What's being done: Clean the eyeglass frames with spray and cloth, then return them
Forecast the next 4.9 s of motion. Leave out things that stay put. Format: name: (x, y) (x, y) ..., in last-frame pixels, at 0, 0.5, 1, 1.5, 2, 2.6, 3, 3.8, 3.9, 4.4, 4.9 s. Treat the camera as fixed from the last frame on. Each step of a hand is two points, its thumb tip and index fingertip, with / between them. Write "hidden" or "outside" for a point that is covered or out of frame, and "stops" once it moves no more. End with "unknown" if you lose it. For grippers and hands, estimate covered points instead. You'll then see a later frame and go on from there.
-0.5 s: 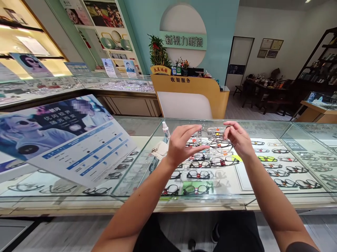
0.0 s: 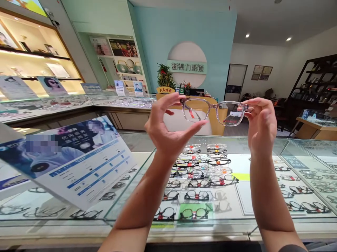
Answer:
clear-framed eyeglasses: (214, 112) (207, 114) (211, 110) (209, 112) stops
left hand: (207, 126)/(177, 95) (204, 125)/(176, 96) (199, 120)/(188, 100) (205, 123)/(190, 104) (206, 126)/(190, 104) (204, 123)/(191, 104) (203, 124)/(191, 105) (203, 121)/(189, 102) (203, 121)/(188, 102) (207, 123)/(183, 104) (204, 121)/(184, 101)
right hand: (263, 110)/(246, 105) (219, 123)/(227, 106) (224, 121)/(229, 104) (223, 121)/(221, 106) (223, 123)/(220, 108) (221, 122)/(219, 110) (221, 122)/(220, 110) (216, 123)/(224, 104) (217, 123)/(224, 103) (225, 114)/(225, 104) (232, 113)/(228, 104)

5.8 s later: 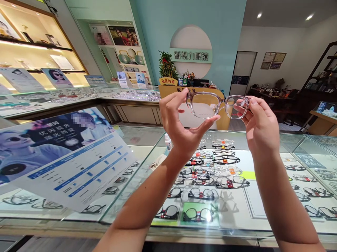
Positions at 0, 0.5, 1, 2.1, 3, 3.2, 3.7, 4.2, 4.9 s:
clear-framed eyeglasses: (219, 106) (219, 104) (221, 106) (222, 107) (215, 104) (213, 104) (202, 130) (193, 142) (197, 189)
left hand: (218, 120)/(184, 88) (215, 115)/(190, 87) (214, 122)/(193, 91) (217, 121)/(192, 91) (208, 112)/(186, 82) (197, 100)/(197, 89) (208, 111)/(213, 120) (211, 117)/(210, 134) (193, 167)/(191, 167)
right hand: (249, 99)/(241, 99) (251, 99)/(247, 98) (253, 101)/(246, 95) (256, 99)/(248, 98) (243, 101)/(234, 103) (244, 102)/(227, 98) (208, 127)/(201, 117) (205, 134)/(206, 138) (196, 188)/(199, 190)

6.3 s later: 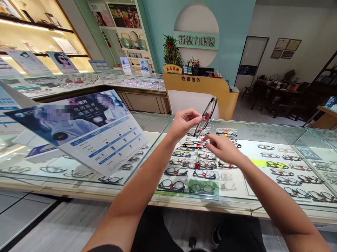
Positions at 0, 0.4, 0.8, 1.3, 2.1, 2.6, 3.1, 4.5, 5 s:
black-framed eyeglasses: (206, 117) (228, 85) (228, 91) (224, 92) (229, 100) (229, 101) (220, 86) (230, 89) (233, 87)
left hand: (206, 117)/(200, 120) (228, 87)/(220, 92) (230, 106)/(222, 97) (224, 108)/(220, 99) (228, 114)/(224, 105) (228, 116)/(224, 107) (222, 100)/(215, 94) (187, 88)/(181, 91) (181, 130)/(174, 126)
right hand: (206, 142)/(203, 142) (226, 100)/(227, 106) (228, 103)/(231, 111) (246, 97)/(247, 102) (227, 98)/(240, 85) (228, 100)/(245, 81) (242, 102)/(253, 76) (218, 110)/(216, 96) (223, 107)/(218, 98)

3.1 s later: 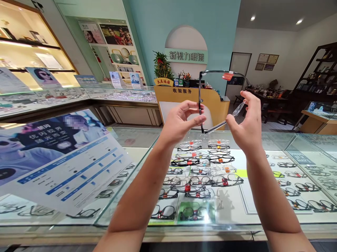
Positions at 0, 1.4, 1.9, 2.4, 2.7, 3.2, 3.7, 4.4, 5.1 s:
black-framed eyeglasses: (205, 102) (217, 104) (219, 103) (222, 102) (219, 109) (205, 127) (212, 114) (218, 110) (211, 113)
small white spray bottle: (163, 144) (163, 144) (164, 142) (175, 116) (193, 121) (183, 120) (185, 124) (164, 124) (162, 143)
left hand: (208, 117)/(202, 109) (172, 104)/(167, 106) (171, 146)/(163, 141) (183, 119)/(179, 115) (187, 100)/(197, 125) (189, 105)/(186, 128) (197, 114)/(188, 132) (171, 127)/(167, 125) (165, 147)/(162, 141)
right hand: (230, 116)/(238, 90) (206, 126)/(203, 111) (210, 123)/(205, 114) (213, 123)/(209, 115) (210, 127)/(205, 117) (202, 142)/(192, 137) (210, 126)/(202, 117) (215, 122)/(204, 111) (209, 125)/(199, 115)

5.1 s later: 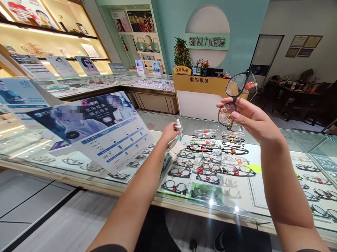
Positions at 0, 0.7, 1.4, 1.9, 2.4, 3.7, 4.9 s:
black-framed eyeglasses: (234, 99) (234, 100) (231, 102) (232, 102) (231, 102) (233, 100) (244, 98)
off-white cleaning cloth: (176, 148) (173, 149) (174, 142) (196, 117) (208, 109) (220, 124) (231, 119)
left hand: (182, 133)/(179, 127) (185, 151)/(180, 144) (181, 134)/(174, 135) (188, 100)/(189, 103) (204, 93)/(215, 97) (229, 110)/(230, 111) (243, 123)/(244, 105)
right hand: (230, 112)/(220, 101) (230, 114)/(221, 102) (229, 116)/(218, 106) (228, 113)/(218, 105) (226, 109)/(215, 103) (228, 117)/(218, 102) (246, 103)/(228, 101)

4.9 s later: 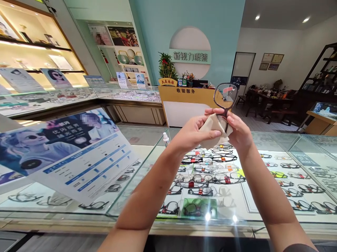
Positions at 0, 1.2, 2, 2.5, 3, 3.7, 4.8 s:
black-framed eyeglasses: (224, 111) (221, 110) (220, 109) (214, 119) (213, 125) stops
off-white cleaning cloth: (213, 131) (215, 124) (215, 124) (200, 114) (203, 120) stops
left hand: (225, 133)/(225, 116) (221, 115)/(219, 118) (220, 114)/(219, 119) (194, 97)/(202, 108) (213, 123)/(207, 118) (210, 119)/(206, 116) (207, 117)/(203, 119)
right hand: (226, 115)/(211, 113) (220, 112)/(205, 111) (220, 110)/(209, 110) (215, 119)/(208, 125) (213, 124)/(210, 131) (213, 120)/(211, 129) (212, 122)/(210, 133)

